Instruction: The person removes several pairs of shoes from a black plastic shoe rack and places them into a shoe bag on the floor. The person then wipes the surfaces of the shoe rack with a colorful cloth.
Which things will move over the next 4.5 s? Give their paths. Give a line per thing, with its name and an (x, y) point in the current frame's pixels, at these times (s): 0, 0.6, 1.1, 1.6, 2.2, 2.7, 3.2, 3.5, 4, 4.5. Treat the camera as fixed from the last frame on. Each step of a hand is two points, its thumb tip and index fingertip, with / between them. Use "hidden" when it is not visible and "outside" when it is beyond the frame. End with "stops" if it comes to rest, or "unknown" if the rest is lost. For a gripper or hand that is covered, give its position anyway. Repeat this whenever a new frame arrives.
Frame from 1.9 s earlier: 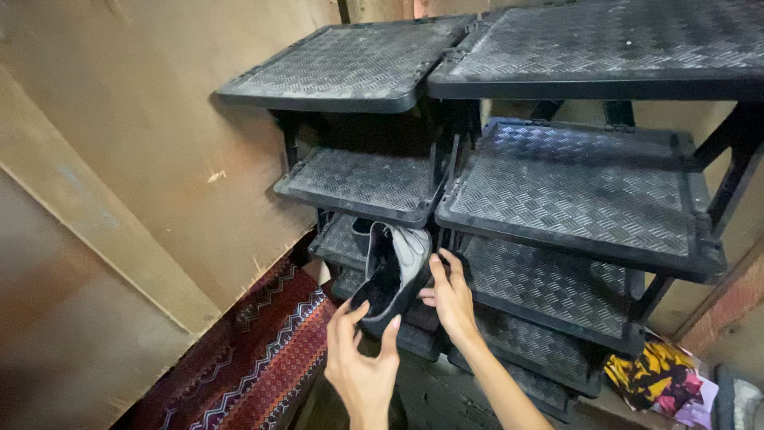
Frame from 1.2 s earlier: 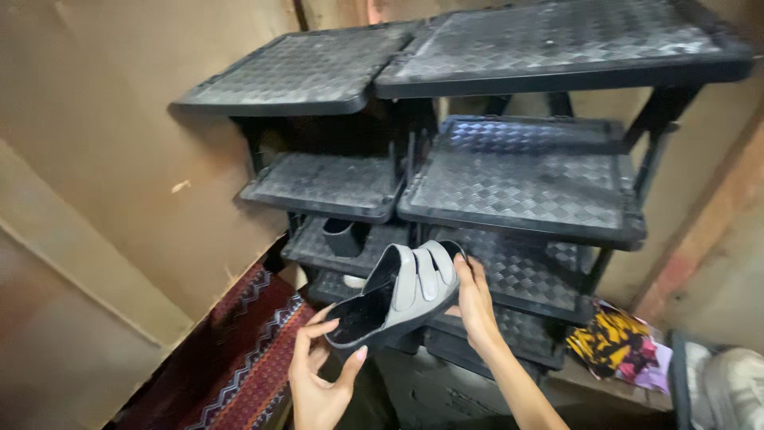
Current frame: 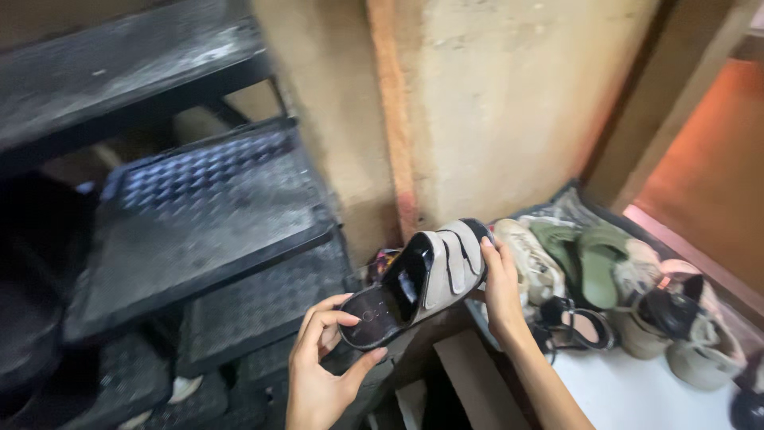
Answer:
grey strap sandal with black sole: (415, 284) (531, 258) (590, 271) (638, 328) (641, 364) (647, 374) (645, 374) (645, 372) (639, 357) (655, 359)
left hand: (380, 351)/(354, 320) (480, 310)/(464, 278) (543, 309)/(534, 278) (599, 348)/(595, 292) (607, 378)/(605, 336) (605, 378)/(610, 340) (596, 380)/(603, 342) (598, 382)/(602, 339) (587, 370)/(587, 337) (513, 285)/(500, 254)
right hand: (488, 242)/(478, 236) (598, 246)/(588, 240) (668, 269)/(654, 267) (714, 343)/(709, 345) (710, 386)/(706, 386) (711, 403)/(708, 405) (706, 396)/(712, 402) (706, 396)/(713, 405) (715, 362)/(754, 374) (590, 234)/(607, 226)

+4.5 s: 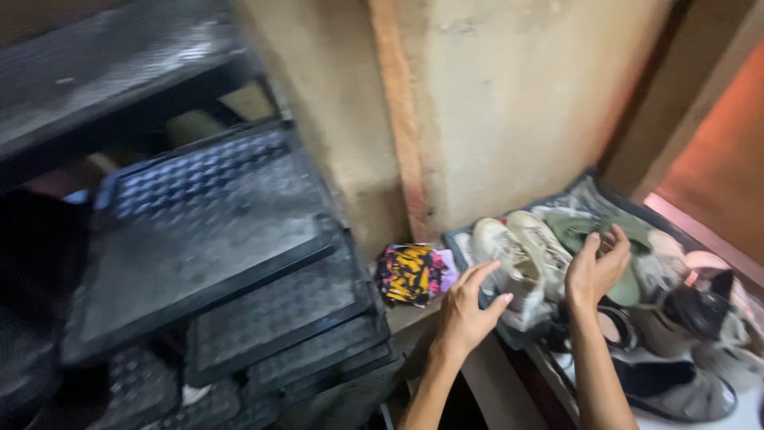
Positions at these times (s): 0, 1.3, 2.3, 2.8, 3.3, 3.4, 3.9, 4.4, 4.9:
grey strap sandal with black sole: hidden (40, 415) (40, 415) (40, 415) (36, 429) outside outside outside outside
left hand: (508, 297)/(495, 263) (260, 346)/(221, 323) outside outside outside outside outside outside outside
right hand: (596, 236)/(615, 226) (337, 255)/(338, 239) outside/(66, 417) outside/(69, 413) outside/(74, 410) outside/(78, 408) outside/(86, 400) (79, 418)/(95, 389) (130, 407)/(135, 396)

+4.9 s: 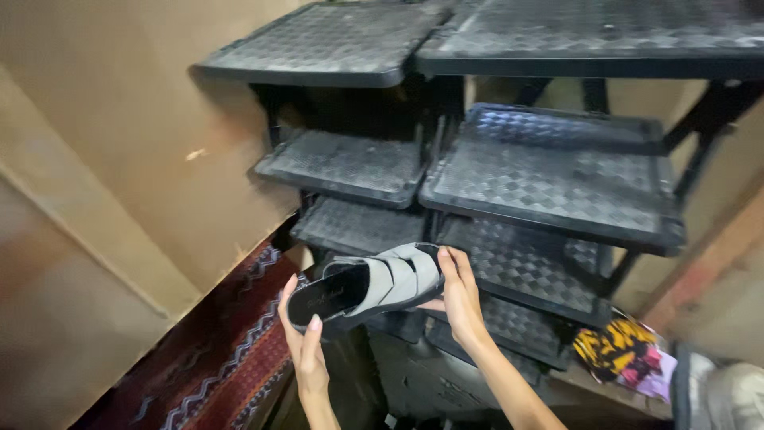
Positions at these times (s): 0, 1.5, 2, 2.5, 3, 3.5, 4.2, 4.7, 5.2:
grey strap sandal with black sole: (368, 288) outside outside outside outside outside outside outside outside
left hand: (318, 318)/(292, 280) (696, 346)/(683, 291) outside outside outside outside outside outside (738, 366)/(712, 326)
right hand: (446, 252)/(435, 249) outside outside outside outside outside outside outside outside

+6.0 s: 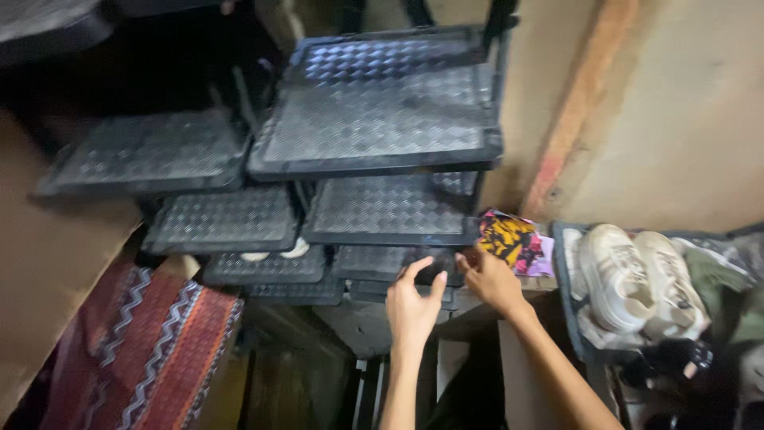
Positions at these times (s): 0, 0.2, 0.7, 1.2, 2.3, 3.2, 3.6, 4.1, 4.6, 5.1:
small white sneaker: (295, 250) (295, 250) (295, 250) (295, 250) hidden (288, 272) (288, 286) (286, 312) (315, 303) (369, 299)
left hand: (443, 274)/(429, 258) (396, 278)/(381, 264) (312, 294)/(297, 285) (287, 277)/(262, 269) (296, 251)/(281, 255) (306, 284)/(265, 277) (298, 296)/(263, 294) (289, 336)/(253, 328) (314, 333)/(280, 313) (367, 331)/(337, 301)
right hand: (460, 257)/(467, 256) (421, 267)/(431, 262) (331, 285)/(339, 277) (290, 267)/(299, 246) (292, 256)/(296, 245) (299, 264)/(303, 251) (302, 266)/(313, 247) (303, 269)/(313, 253) (337, 263)/(344, 254) (402, 260)/(404, 254)

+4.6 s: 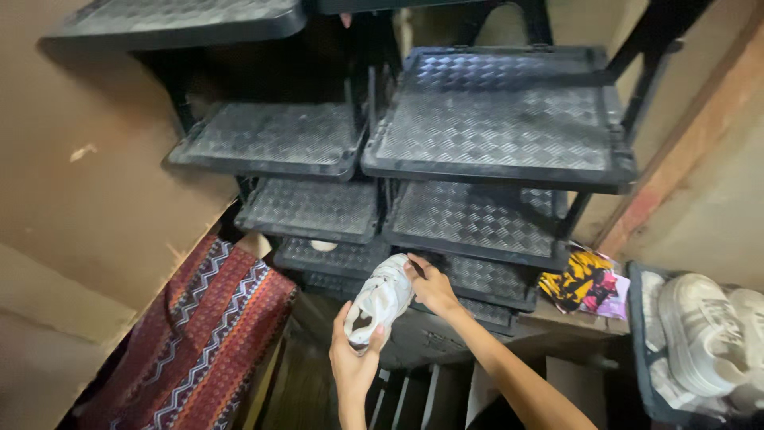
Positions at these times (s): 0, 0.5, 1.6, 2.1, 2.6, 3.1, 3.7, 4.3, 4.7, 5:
small white sneaker: (381, 299) (434, 304) (574, 315) (661, 341) (763, 364) outside outside outside outside outside
left hand: (381, 327)/(349, 302) (432, 335)/(404, 300) (583, 348)/(554, 298) (665, 372)/(640, 317) outside/(749, 336) outside outside outside outside outside
right hand: (405, 264)/(410, 256) (470, 270)/(470, 265) (628, 298)/(626, 294) (725, 334)/(715, 329) outside outside outside outside outside outside

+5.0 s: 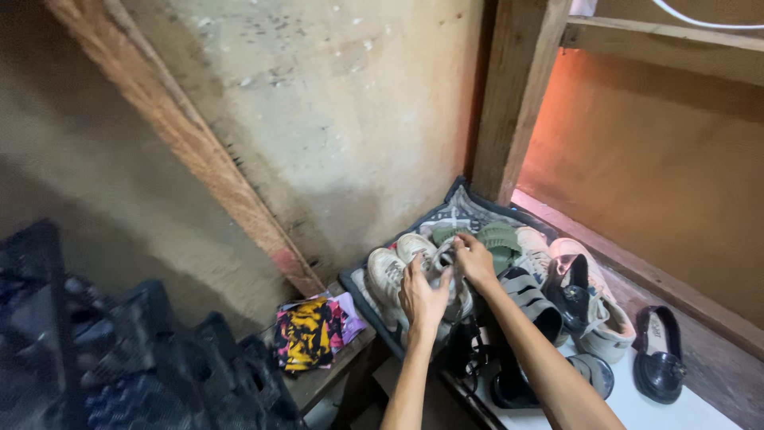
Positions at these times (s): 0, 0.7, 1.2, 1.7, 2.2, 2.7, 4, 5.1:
left hand: (450, 271)/(418, 253) (377, 298)/(350, 289) (343, 320)/(315, 312) (307, 355)/(279, 349) (265, 414)/(239, 410) outside outside outside
right hand: (457, 239)/(460, 235) (409, 261)/(410, 253) (377, 278)/(379, 269) (340, 302)/(341, 292) (294, 350)/(293, 337) (254, 396)/(264, 382) outside outside

